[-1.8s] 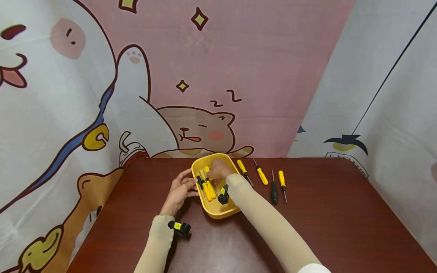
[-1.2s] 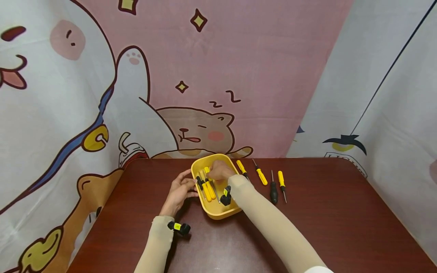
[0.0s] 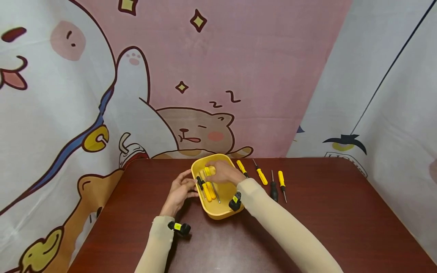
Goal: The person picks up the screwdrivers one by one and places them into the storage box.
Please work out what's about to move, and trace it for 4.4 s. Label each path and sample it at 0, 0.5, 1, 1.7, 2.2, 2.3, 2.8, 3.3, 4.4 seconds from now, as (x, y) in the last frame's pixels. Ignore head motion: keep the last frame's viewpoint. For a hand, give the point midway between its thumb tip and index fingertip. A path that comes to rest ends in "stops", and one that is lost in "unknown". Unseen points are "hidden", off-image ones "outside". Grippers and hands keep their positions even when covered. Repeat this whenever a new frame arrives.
right hand: (209, 173) (212, 174) (218, 172) (233, 167) (247, 161) (250, 160) (264, 154) (276, 166) (285, 172)

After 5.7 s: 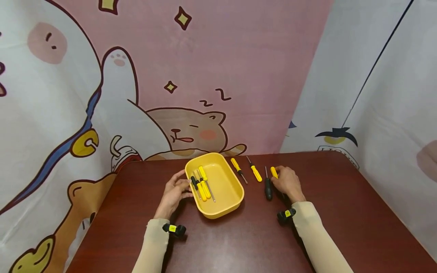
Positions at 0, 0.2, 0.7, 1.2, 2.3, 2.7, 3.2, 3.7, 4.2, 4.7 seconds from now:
yellow-handled flathead screwdriver: (277, 178) (276, 178) (276, 177) (275, 172) (267, 167) (263, 167) (253, 166) (244, 162) (235, 161) (225, 162)
right hand: (280, 174) (280, 174) (280, 172) (280, 167) (272, 161) (266, 161) (255, 161) (247, 157) (239, 157) (229, 158)

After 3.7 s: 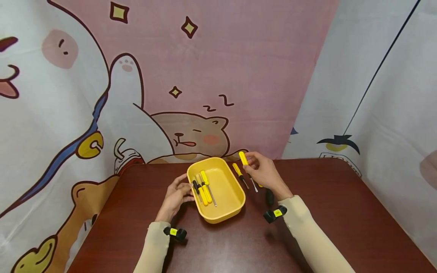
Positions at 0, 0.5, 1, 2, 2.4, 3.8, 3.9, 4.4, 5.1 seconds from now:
yellow-handled flathead screwdriver: (247, 166) (239, 165) (229, 166) (221, 170) (216, 174) (213, 182) stops
right hand: (249, 162) (241, 161) (231, 162) (223, 165) (219, 170) (215, 183) stops

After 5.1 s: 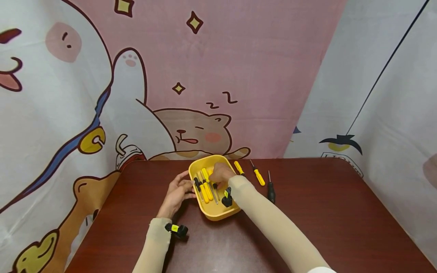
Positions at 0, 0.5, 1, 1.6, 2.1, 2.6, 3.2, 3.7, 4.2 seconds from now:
right hand: (217, 178) (218, 178) (218, 179) (214, 173) (214, 172) (217, 170) (230, 169) (245, 167) (260, 167)

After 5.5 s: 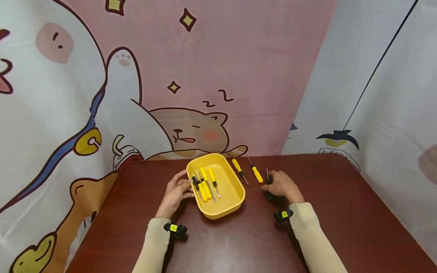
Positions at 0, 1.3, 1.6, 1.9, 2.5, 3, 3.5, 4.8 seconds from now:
black-handled screwdriver: (270, 186) (267, 180) (266, 177) (263, 173) (259, 170) (252, 171) (240, 173) (227, 171)
right hand: (271, 183) (271, 174) (270, 170) (268, 168) (263, 166) (255, 166) (243, 168) (228, 165)

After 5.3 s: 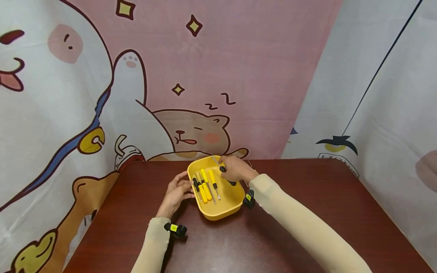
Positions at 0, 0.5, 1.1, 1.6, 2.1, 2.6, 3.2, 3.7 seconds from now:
black-handled screwdriver: (225, 172) (222, 176) (221, 180) (221, 182) (220, 187) stops
right hand: (224, 169) (221, 174) (222, 180) (223, 183) (221, 186) (221, 187) (220, 186) (215, 177)

